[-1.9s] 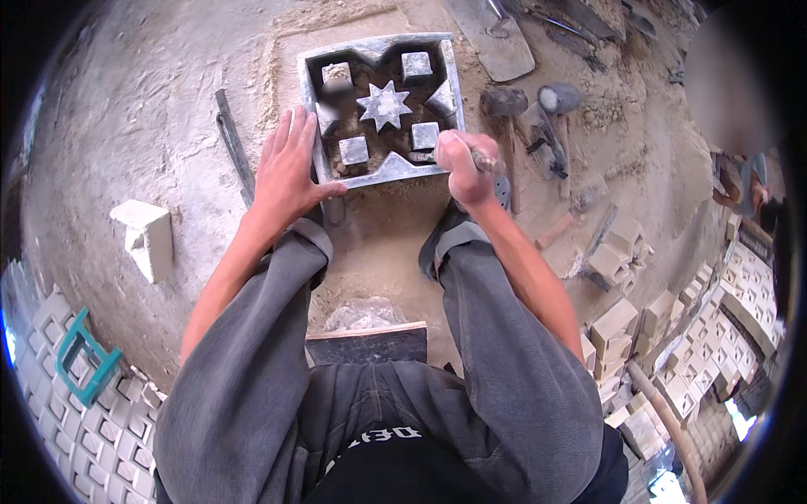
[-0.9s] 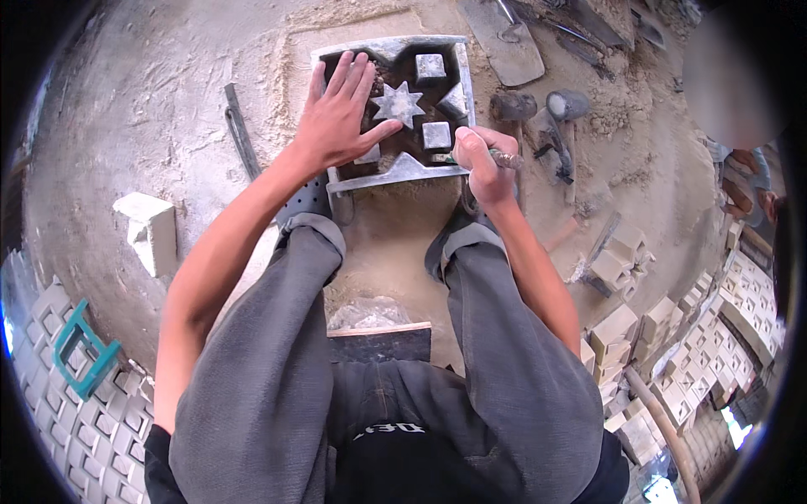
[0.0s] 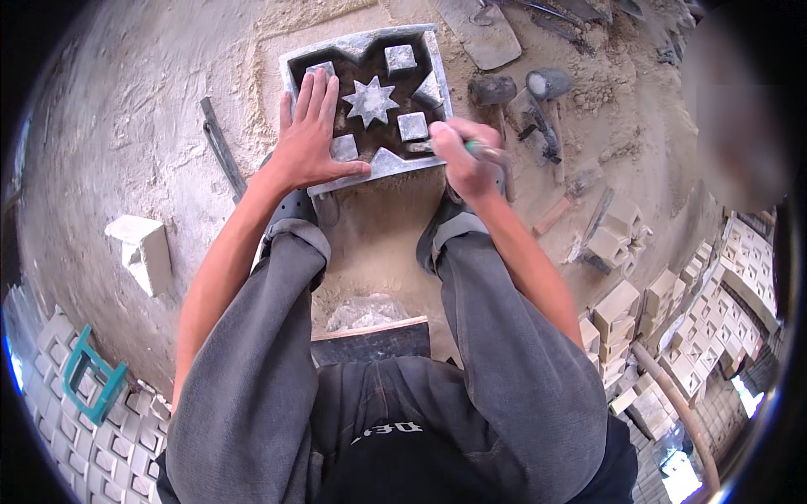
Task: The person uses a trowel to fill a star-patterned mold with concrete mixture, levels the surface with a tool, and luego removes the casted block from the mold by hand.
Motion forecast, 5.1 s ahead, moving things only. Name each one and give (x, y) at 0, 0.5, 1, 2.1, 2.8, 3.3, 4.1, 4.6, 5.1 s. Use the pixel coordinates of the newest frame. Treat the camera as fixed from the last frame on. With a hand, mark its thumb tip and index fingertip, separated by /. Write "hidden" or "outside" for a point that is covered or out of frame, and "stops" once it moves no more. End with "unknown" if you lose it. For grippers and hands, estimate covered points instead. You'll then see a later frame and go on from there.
metal tamping tool with green grip: (456, 149) (450, 146) (443, 143) (452, 143) (441, 139) (458, 148) (451, 148) (442, 147) (442, 152)
right hand: (432, 124)/(435, 144) (422, 130)/(437, 149) (418, 130)/(434, 149) (420, 125)/(434, 143) (416, 126)/(434, 147) (429, 131)/(445, 153) (428, 131)/(437, 151) (418, 133)/(422, 150) (414, 133)/(426, 150)

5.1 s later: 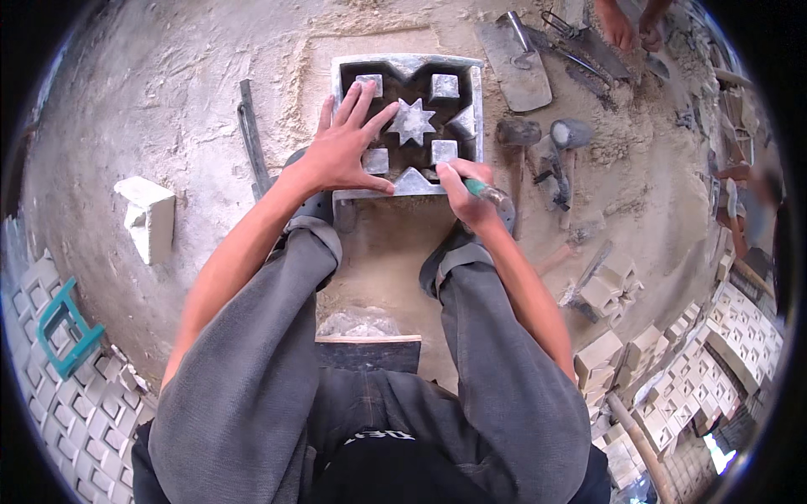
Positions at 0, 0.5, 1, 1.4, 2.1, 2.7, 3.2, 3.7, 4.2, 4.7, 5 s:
metal tamping tool with green grip: (465, 184) (468, 194) (459, 183) (502, 178) (491, 137) (476, 130) (460, 136) (467, 129) (464, 137) (472, 135) (469, 133)
right hand: (443, 162)/(451, 180) (440, 168)/(450, 188) (438, 165)/(447, 185) (491, 153)/(490, 182) (474, 102)/(472, 137) (470, 88)/(478, 126) (440, 105)/(453, 133) (452, 96)/(468, 123) (452, 104)/(469, 129) (456, 108)/(470, 135) (458, 114)/(471, 134)

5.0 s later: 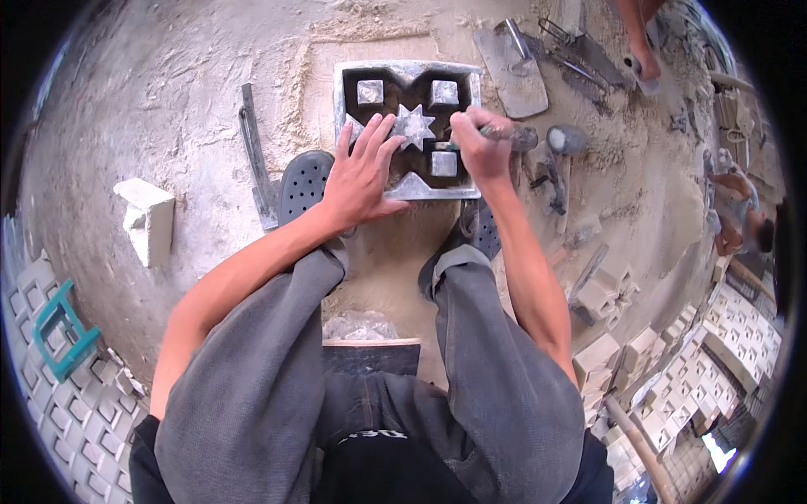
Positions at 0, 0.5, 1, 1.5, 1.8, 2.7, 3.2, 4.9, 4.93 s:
metal tamping tool with green grip: (472, 139) (480, 151) (462, 138) (472, 150) (482, 151) (506, 166) (455, 164) (431, 157) (431, 158)
right hand: (461, 120)/(473, 140) (458, 127)/(470, 149) (449, 119)/(456, 140) (463, 131)/(469, 150) (461, 127)/(470, 147) (537, 128)/(530, 153) (437, 136)/(444, 171) (408, 149)/(426, 164) (407, 149)/(424, 164)

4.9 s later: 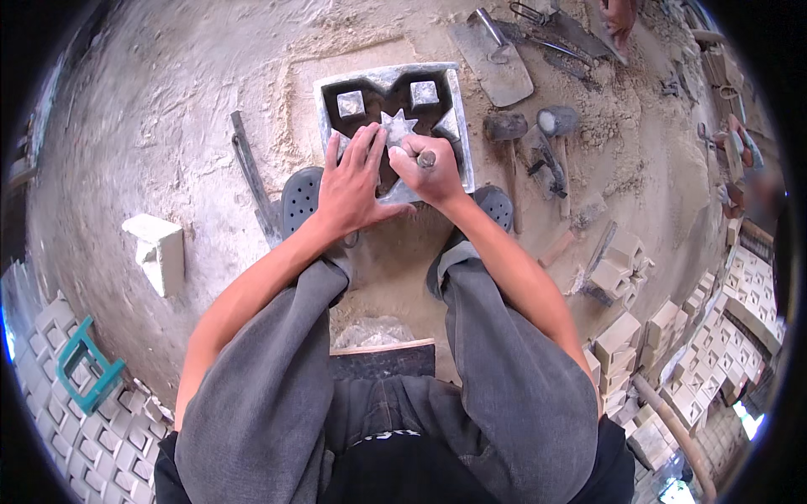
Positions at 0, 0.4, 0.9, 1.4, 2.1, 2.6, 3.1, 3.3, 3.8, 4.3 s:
metal tamping tool with green grip: (419, 159) (427, 166) (420, 157) (446, 167) (436, 161) (433, 160) (417, 155) (428, 170) (532, 139) (466, 144)
left hand: (410, 209)/(381, 131) (408, 209)/(379, 130) (410, 208)/(379, 132) (412, 209)/(378, 132) (412, 208)/(382, 133) (409, 209)/(381, 132) (409, 207)/(380, 132) (407, 209)/(378, 133) (403, 207)/(414, 153) (395, 202)/(419, 163)
right hand: (393, 153)/(413, 166) (395, 159)/(413, 174) (401, 144)/(408, 162) (428, 141)/(439, 170) (410, 142)/(424, 165) (406, 149)/(416, 164) (395, 147)/(409, 160) (397, 154)/(410, 168) (509, 104)/(501, 140) (453, 118)/(455, 147)

